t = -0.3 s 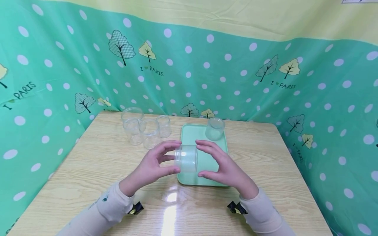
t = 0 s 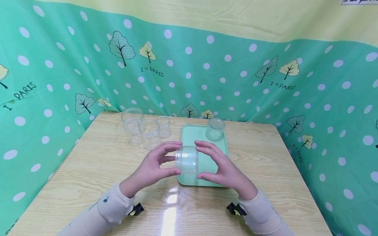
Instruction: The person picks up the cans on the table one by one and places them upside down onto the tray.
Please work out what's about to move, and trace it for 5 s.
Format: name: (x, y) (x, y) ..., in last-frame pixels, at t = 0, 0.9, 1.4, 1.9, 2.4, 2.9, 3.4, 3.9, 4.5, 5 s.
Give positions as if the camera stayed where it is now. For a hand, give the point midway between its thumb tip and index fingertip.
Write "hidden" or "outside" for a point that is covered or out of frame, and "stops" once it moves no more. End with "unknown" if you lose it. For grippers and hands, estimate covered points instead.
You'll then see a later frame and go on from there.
short clear plastic jar: (187, 160) (187, 160) (187, 160) (187, 160) (187, 160) (187, 159) (187, 159) (188, 159) (191, 156) (192, 155)

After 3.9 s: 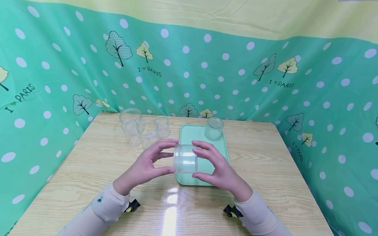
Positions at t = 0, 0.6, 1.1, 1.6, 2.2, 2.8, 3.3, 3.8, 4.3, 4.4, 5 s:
short clear plastic jar: (185, 159) (189, 156) (190, 154) (193, 151) (192, 151) (192, 150) (191, 148) (191, 139) (190, 136) (191, 136) (190, 130)
left hand: (172, 159) (170, 159) (172, 162) (174, 168) (176, 178) stops
right hand: (191, 165) (193, 162) (196, 160) (199, 158) (198, 157) (198, 157) (196, 154) (194, 143) (188, 139) (189, 138) (188, 132)

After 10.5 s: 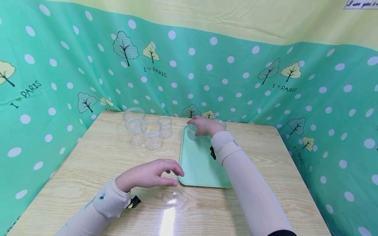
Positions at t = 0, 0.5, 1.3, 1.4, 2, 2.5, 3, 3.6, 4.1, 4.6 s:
left hand: (178, 182) (178, 182) (178, 181) (178, 181) (177, 181) (177, 181) (177, 180) (177, 179) (177, 176) (174, 169)
right hand: (189, 130) (189, 128) (190, 129) (191, 130) (194, 136) (195, 142) (201, 147) (205, 151) (208, 150) (209, 150)

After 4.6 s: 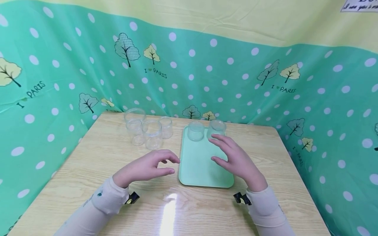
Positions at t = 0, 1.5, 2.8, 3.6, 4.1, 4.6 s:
left hand: (175, 169) (170, 163) (164, 140) (161, 131) stops
right hand: (209, 150) (212, 150) (215, 150) (216, 150) stops

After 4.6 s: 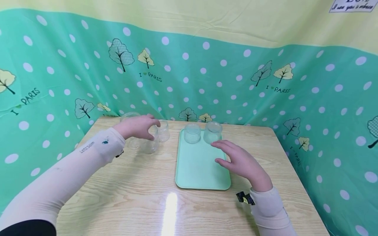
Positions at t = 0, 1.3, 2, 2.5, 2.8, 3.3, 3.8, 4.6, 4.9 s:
tall clear plastic jar: (148, 138) (148, 138) (151, 140) (156, 141) (161, 143) (164, 142) (167, 138) (169, 138) (172, 138)

